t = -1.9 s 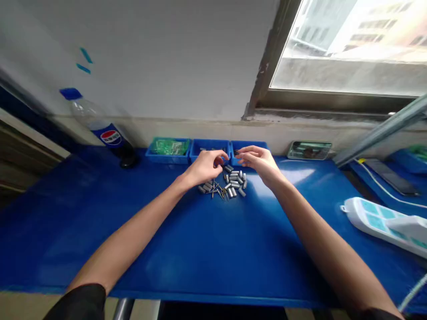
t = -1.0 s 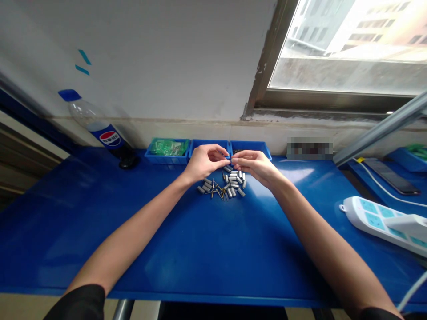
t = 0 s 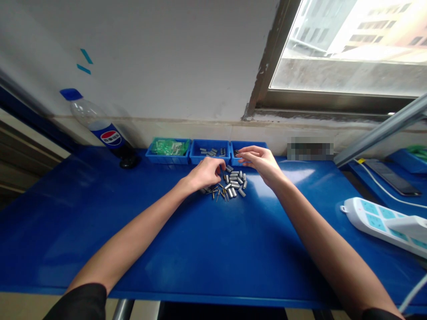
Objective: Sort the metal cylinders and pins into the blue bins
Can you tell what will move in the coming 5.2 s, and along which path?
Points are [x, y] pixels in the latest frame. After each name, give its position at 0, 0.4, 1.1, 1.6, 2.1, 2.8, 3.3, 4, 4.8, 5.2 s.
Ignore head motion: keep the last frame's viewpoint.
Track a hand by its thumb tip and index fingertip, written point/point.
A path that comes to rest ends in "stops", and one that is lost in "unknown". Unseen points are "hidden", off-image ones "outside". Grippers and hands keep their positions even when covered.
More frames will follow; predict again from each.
thin dark metal pin: [221, 172] [224, 161] [235, 160] [241, 155] hidden hidden hidden hidden hidden hidden
thin dark metal pin: hidden hidden hidden hidden [219, 177] [230, 161] [232, 164] hidden hidden hidden
left hand: [216, 178]/[225, 173] [224, 163]/[229, 158] [230, 161]/[229, 155] [221, 186]/[227, 182] [213, 179]/[224, 176] [229, 163]/[229, 160] [234, 165]/[229, 163] [225, 185]/[229, 184] [228, 170]/[228, 156] [230, 167]/[230, 162]
right hand: [240, 153]/[239, 153] [237, 156]/[236, 156] [235, 158]/[237, 157] [242, 153]/[242, 150] [240, 156]/[238, 154] [233, 162]/[232, 160] [234, 163]/[233, 161] [243, 153]/[243, 151] [233, 162]/[233, 162] [233, 164]/[232, 163]

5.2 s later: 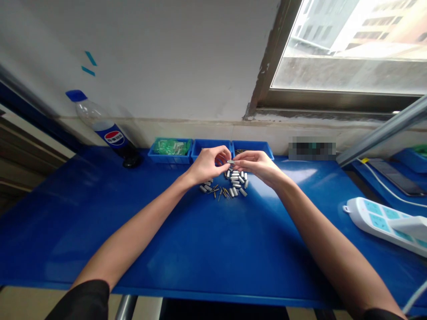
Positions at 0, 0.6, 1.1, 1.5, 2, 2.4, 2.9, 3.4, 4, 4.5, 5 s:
silver metal cylinder: [231, 163] [212, 150] hidden hidden hidden hidden hidden hidden hidden hidden hidden
thin dark metal pin: hidden hidden hidden hidden [229, 164] [234, 165] [241, 156] hidden hidden hidden hidden
thin dark metal pin: hidden hidden hidden hidden hidden hidden hidden [224, 175] [231, 163] [247, 152] hidden
left hand: [231, 166]/[232, 161] [213, 151]/[219, 148] [223, 176]/[224, 175] [214, 175]/[219, 176] [227, 167]/[233, 162] [231, 167]/[233, 162] [222, 193]/[229, 190] [221, 178]/[230, 175] [231, 161]/[231, 152] [227, 178]/[228, 175] [221, 180]/[227, 177]
right hand: [234, 163]/[233, 162] [241, 178]/[240, 174] [239, 177]/[239, 173] [242, 176]/[242, 173] [238, 174]/[238, 169] [236, 162]/[236, 162] [241, 159]/[240, 156] [237, 162]/[238, 161] [235, 169]/[235, 166] [248, 150]/[249, 147] [244, 154]/[245, 152]

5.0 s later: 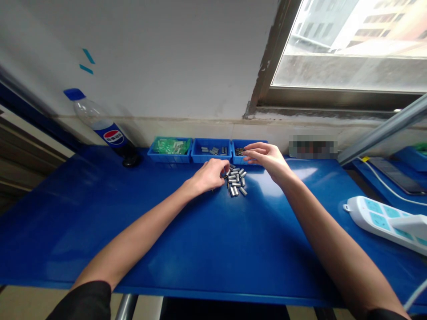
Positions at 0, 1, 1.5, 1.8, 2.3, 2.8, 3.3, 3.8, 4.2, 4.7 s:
thin dark metal pin: hidden hidden [222, 169] [222, 170] [232, 162] [244, 152] hidden hidden hidden hidden
thin dark metal pin: hidden hidden hidden hidden hidden hidden [223, 182] [232, 168] [234, 166] [243, 153]
left hand: [221, 179]/[228, 176] [217, 175]/[226, 169] [218, 173]/[226, 169] [217, 174]/[224, 172] [232, 164]/[228, 162] [221, 178]/[224, 177] [218, 183]/[226, 187] [229, 169]/[231, 170] [230, 169]/[228, 168] [219, 184]/[226, 187]
right hand: [244, 152]/[245, 150] [239, 158]/[240, 156] [237, 161]/[237, 160] [237, 162]/[236, 160] [234, 164]/[234, 162] [243, 152]/[244, 151] [242, 152]/[243, 151] [236, 158]/[237, 159] [238, 162]/[238, 161] [244, 149]/[244, 148]

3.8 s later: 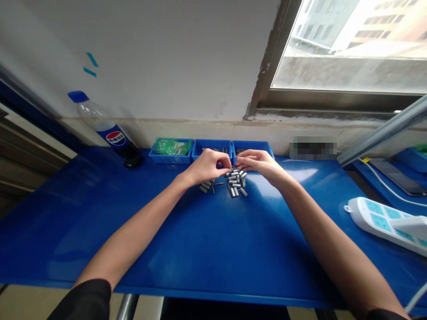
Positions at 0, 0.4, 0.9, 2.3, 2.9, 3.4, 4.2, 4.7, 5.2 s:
thin dark metal pin: [232, 169] [235, 167] [243, 154] hidden hidden hidden hidden hidden hidden
thin dark metal pin: [219, 183] [219, 183] hidden [217, 186] [225, 177] [232, 165] [241, 153] hidden hidden
left hand: [230, 170]/[231, 171] [231, 170]/[228, 169] [220, 185]/[226, 188] [211, 188]/[222, 188] [222, 178]/[230, 181] [231, 166]/[229, 167] [215, 182]/[222, 181] [211, 171]/[216, 171] [220, 173]/[220, 175]
right hand: [236, 159]/[237, 160] [238, 163]/[238, 162] [244, 150]/[244, 149] [243, 153]/[244, 149] [242, 153]/[242, 153] [236, 164]/[235, 164] [243, 151]/[244, 149] [241, 154]/[241, 154] [238, 157]/[239, 157]

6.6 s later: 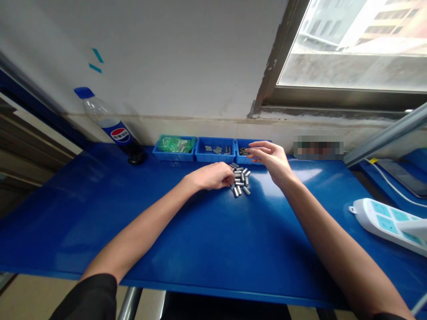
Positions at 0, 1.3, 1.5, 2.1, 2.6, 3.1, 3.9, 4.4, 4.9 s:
pile of silver metal cylinders: [241, 180] [241, 180] [240, 180] [228, 179] stops
left hand: [227, 184]/[230, 189] [209, 193]/[220, 177] [202, 194]/[216, 177] [211, 186]/[219, 178] [209, 188]/[219, 175] [212, 186]/[218, 177] [224, 167]/[229, 164] [231, 163]/[226, 160] [224, 159]/[228, 159]
right hand: [249, 150]/[250, 147] [246, 165]/[248, 153] [246, 197]/[242, 168] [232, 189]/[230, 171] [226, 178]/[231, 167] [226, 172]/[230, 168] [230, 168]/[230, 166] [233, 160]/[232, 162] [239, 174]/[233, 172]

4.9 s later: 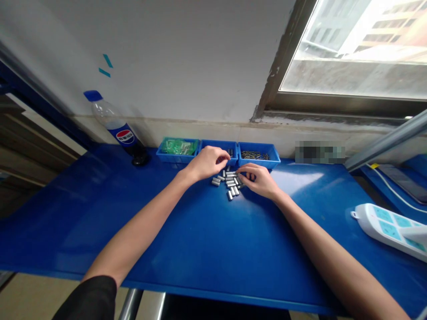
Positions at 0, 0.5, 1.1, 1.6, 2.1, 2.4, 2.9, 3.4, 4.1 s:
silver metal cylinder: hidden [222, 175] [231, 168] [224, 152] hidden hidden hidden hidden hidden
silver metal cylinder: hidden hidden hidden hidden [224, 176] [224, 175] [233, 166] [228, 154] hidden
left hand: [226, 161]/[231, 161] [218, 171]/[220, 176] [229, 170]/[233, 169] [226, 153]/[226, 152] [222, 181]/[226, 178] [221, 176]/[227, 174] [236, 167]/[235, 164] [229, 158]/[229, 154] [216, 180]/[221, 179]
right hand: [241, 177]/[235, 175] [241, 172]/[239, 173] [241, 174]/[238, 170] [241, 174]/[237, 174] [241, 173]/[237, 174] [241, 173]/[237, 174] [241, 173]/[238, 175] [241, 172]/[238, 175] [248, 171]/[248, 179]

